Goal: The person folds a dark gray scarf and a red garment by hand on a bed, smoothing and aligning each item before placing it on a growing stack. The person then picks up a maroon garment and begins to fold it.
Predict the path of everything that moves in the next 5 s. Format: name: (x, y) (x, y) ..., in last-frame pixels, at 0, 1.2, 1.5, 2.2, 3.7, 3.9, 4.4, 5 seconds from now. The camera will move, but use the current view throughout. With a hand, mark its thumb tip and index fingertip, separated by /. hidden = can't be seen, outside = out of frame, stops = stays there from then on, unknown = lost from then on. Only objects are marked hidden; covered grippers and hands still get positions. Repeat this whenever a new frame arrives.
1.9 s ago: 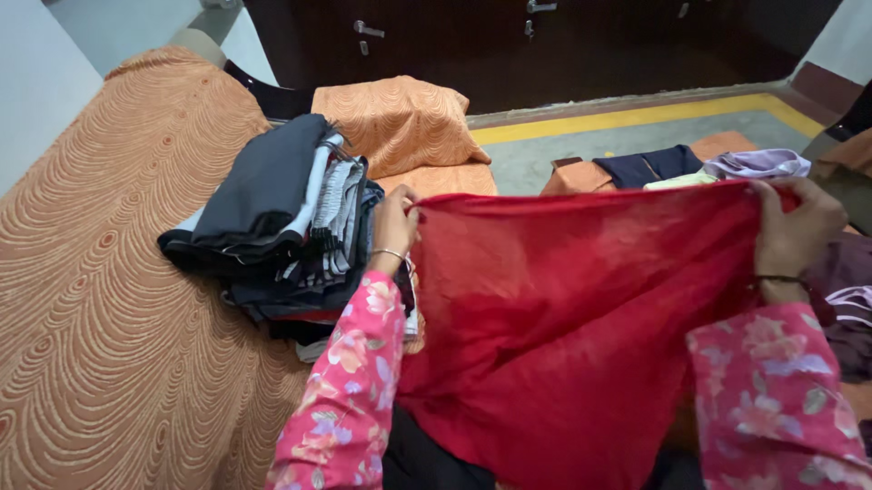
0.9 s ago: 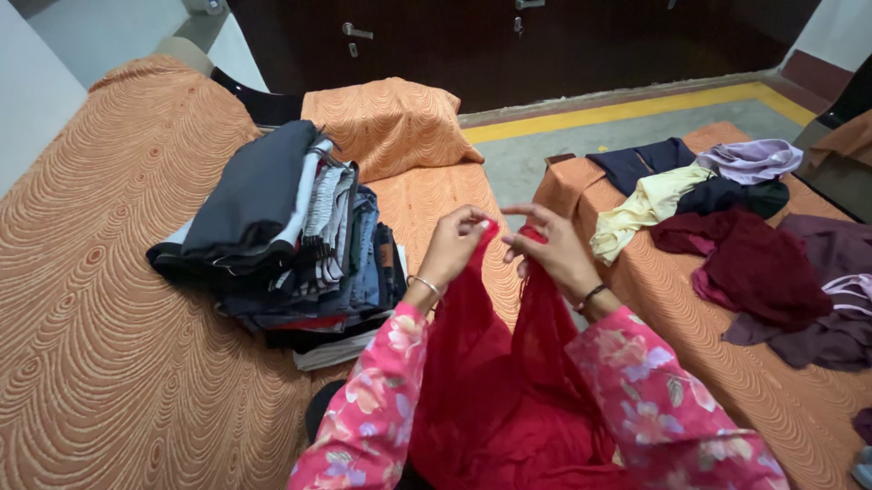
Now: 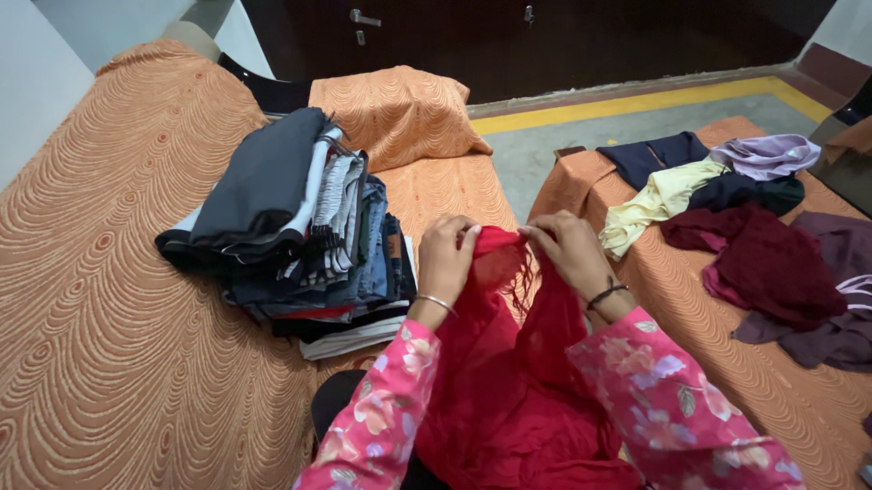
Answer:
red fringed scarf: (507, 381) (507, 373) (514, 377) (514, 377) (549, 367) (553, 326) (586, 317) (572, 311)
left hand: (476, 225)/(472, 225) (495, 256)/(495, 241) (484, 247)/(481, 224) (497, 245)/(497, 237) (555, 331)/(540, 311) (576, 358)/(553, 327) (477, 279)/(476, 270) (450, 253)/(450, 252)
right hand: (525, 229)/(527, 227) (513, 248)/(510, 238) (518, 247)/(513, 241) (516, 248)/(515, 241) (600, 153)/(593, 159) (622, 139)/(612, 148) (754, 134)/(744, 137) (761, 143)/(751, 145)

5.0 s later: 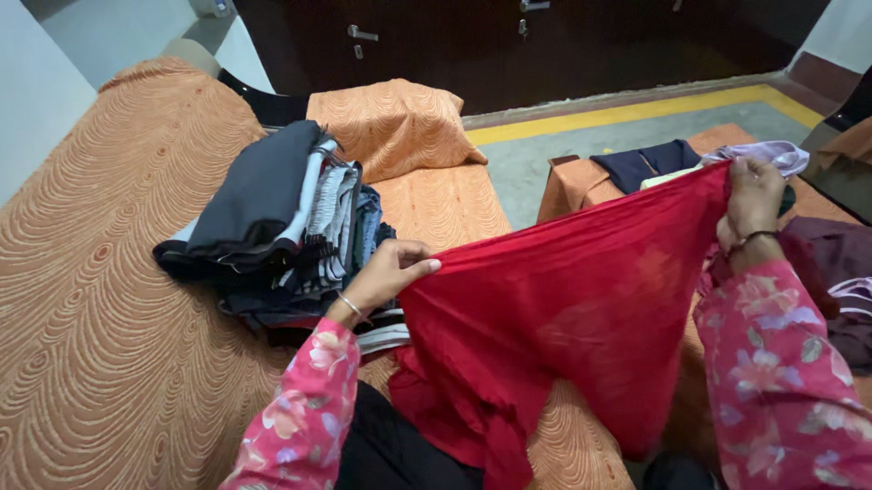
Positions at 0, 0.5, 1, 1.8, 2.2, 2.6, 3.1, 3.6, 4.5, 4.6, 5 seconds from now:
red fringed scarf: (559, 320) (569, 324) (561, 322) (549, 306) (534, 299) (547, 318) (512, 351) (505, 377) (530, 347) (531, 347) (543, 332)
left hand: (439, 264)/(439, 264) (462, 278)/(465, 270) (469, 297)/(485, 277) (418, 245)/(419, 249) (375, 207)/(373, 194) (390, 235)/(392, 235) (454, 250)/(451, 255) (496, 254)/(492, 259) (449, 311)/(450, 294) (448, 303)/(449, 292) (467, 317)/(470, 273)
right hand: (735, 157)/(726, 159) (732, 148)/(723, 154) (708, 151)/(700, 152) (710, 148)/(710, 147) (705, 150)/(706, 149) (734, 165)/(719, 170) (572, 234)/(572, 231) (506, 265)/(501, 257) (614, 206)/(612, 197) (617, 208)/(615, 200) (649, 190)/(646, 182)

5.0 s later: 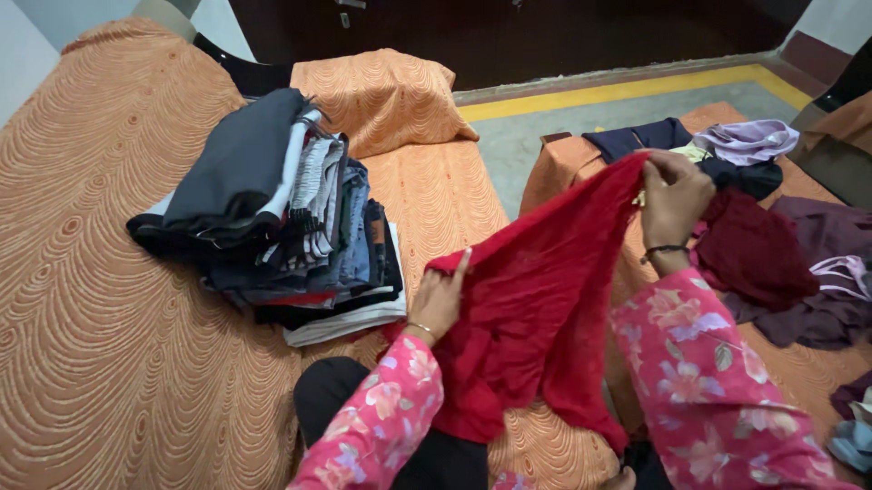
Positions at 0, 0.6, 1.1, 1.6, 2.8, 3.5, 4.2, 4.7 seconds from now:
red fringed scarf: (534, 306) (542, 307) (528, 304) (534, 288) (546, 293) (491, 333) (500, 343) (499, 336)
left hand: (457, 291)/(461, 247) (420, 284)/(416, 241) (382, 235)/(372, 227) (355, 190)/(365, 189) (360, 191)/(361, 190) (478, 205)/(479, 181) (500, 224)/(502, 201) (475, 240)/(465, 219)
right hand: (646, 163)/(644, 155) (730, 198)/(732, 190) (731, 197)/(735, 191) (758, 171)/(764, 160) (746, 195)/(746, 184) (512, 204)/(507, 199) (511, 204)/(508, 196) (534, 183)/(535, 181)

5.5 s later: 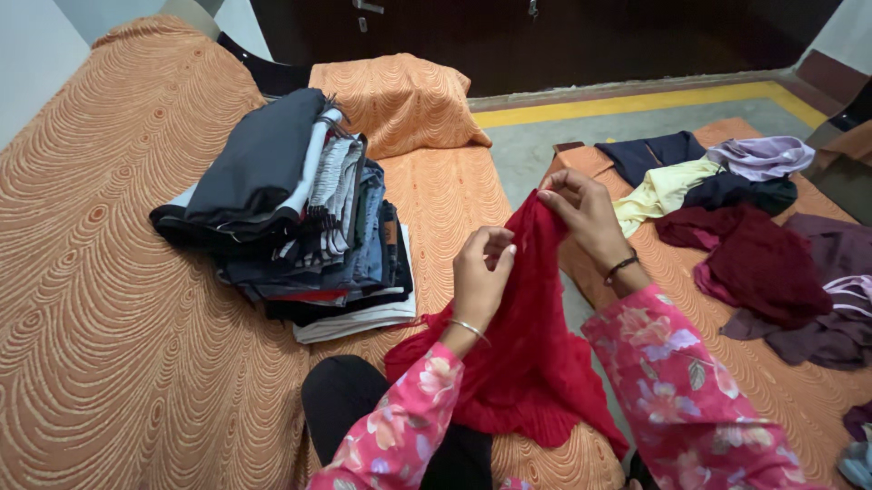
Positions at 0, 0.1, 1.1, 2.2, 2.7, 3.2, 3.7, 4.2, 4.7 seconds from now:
red fringed scarf: (520, 340) (521, 338) (580, 303) (582, 284) (567, 281) (559, 226) (525, 209) (543, 193) (549, 209)
left hand: (512, 247)/(510, 237) (513, 248)/(515, 239) (474, 337)/(462, 326) (440, 236)/(423, 250) (428, 226)/(410, 224) (357, 102)/(347, 95) (352, 74)/(347, 61) (366, 68)/(361, 55) (369, 126)/(363, 118)
right hand: (543, 195)/(545, 193) (544, 194)/(544, 192) (712, 140)/(696, 143) (746, 156)/(737, 154) (761, 140)/(752, 140) (791, 86)/(790, 93) (795, 40)/(803, 38) outside (831, 42)/(842, 36)

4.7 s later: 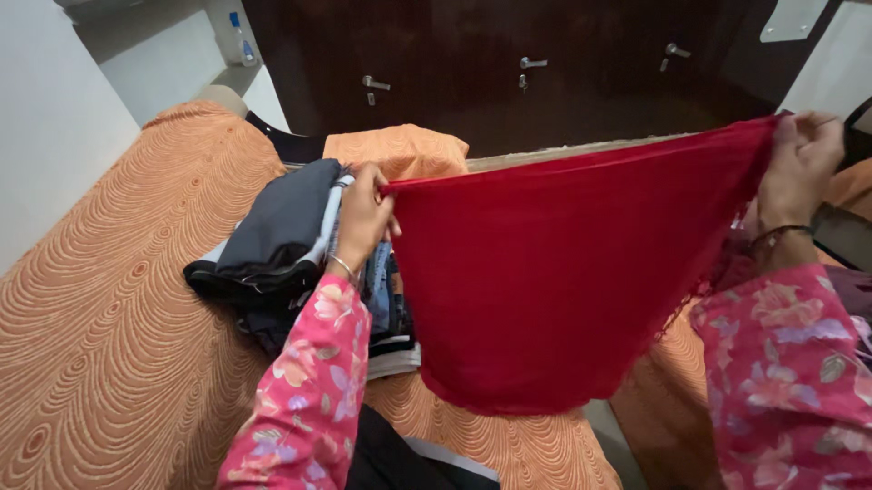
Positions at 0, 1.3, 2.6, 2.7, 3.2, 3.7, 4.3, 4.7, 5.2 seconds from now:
red fringed scarf: (552, 265) (524, 354) (528, 340) (525, 342) (526, 304) (527, 273) (530, 307) (500, 198) (515, 322)
left hand: (388, 194)/(383, 188) (497, 248)/(509, 243) (488, 324)/(490, 295) (484, 313)/(489, 286) (462, 245)/(458, 192) (439, 193)/(450, 171) (447, 155)/(457, 156) (429, 112)/(437, 106) (449, 320)/(455, 317)
right hand: (785, 121)/(793, 116) (525, 243)/(523, 243) (589, 237)/(587, 236) (582, 238)/(582, 234) (605, 192)/(600, 191) (629, 141)/(616, 145) (637, 132)/(617, 138) (611, 68)/(600, 73) (591, 305)/(581, 313)

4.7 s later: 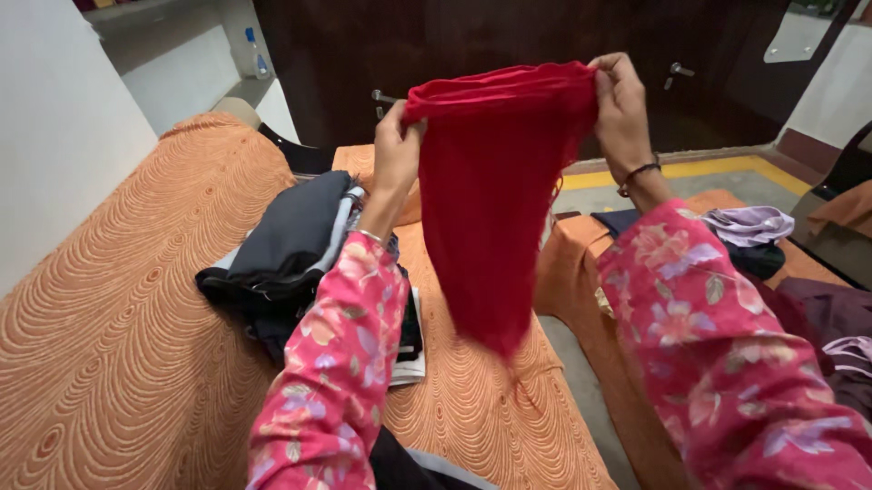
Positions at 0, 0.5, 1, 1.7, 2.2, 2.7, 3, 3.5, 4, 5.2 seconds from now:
red fringed scarf: (493, 197) (509, 317) (488, 325) (483, 313) (508, 316) (507, 353) (513, 378) (511, 383) (511, 383) (505, 389)
left hand: (424, 115)/(432, 109) (445, 316)/(451, 313) (439, 281)/(441, 269) (450, 359)/(453, 351) (459, 261)/(449, 253) (462, 288)/(457, 285) (467, 351)/(466, 340) (495, 361)/(497, 351) (495, 380)/(476, 353) (478, 382)/(466, 376)
right hand: (597, 72)/(588, 76) (583, 301)/(573, 308) (535, 266)/(541, 243) (525, 362)/(514, 349) (564, 261)/(560, 254) (543, 288)/(543, 282) (558, 343)/(552, 330) (510, 367)/(500, 355) (508, 384)/(515, 356) (538, 396)/(562, 375)

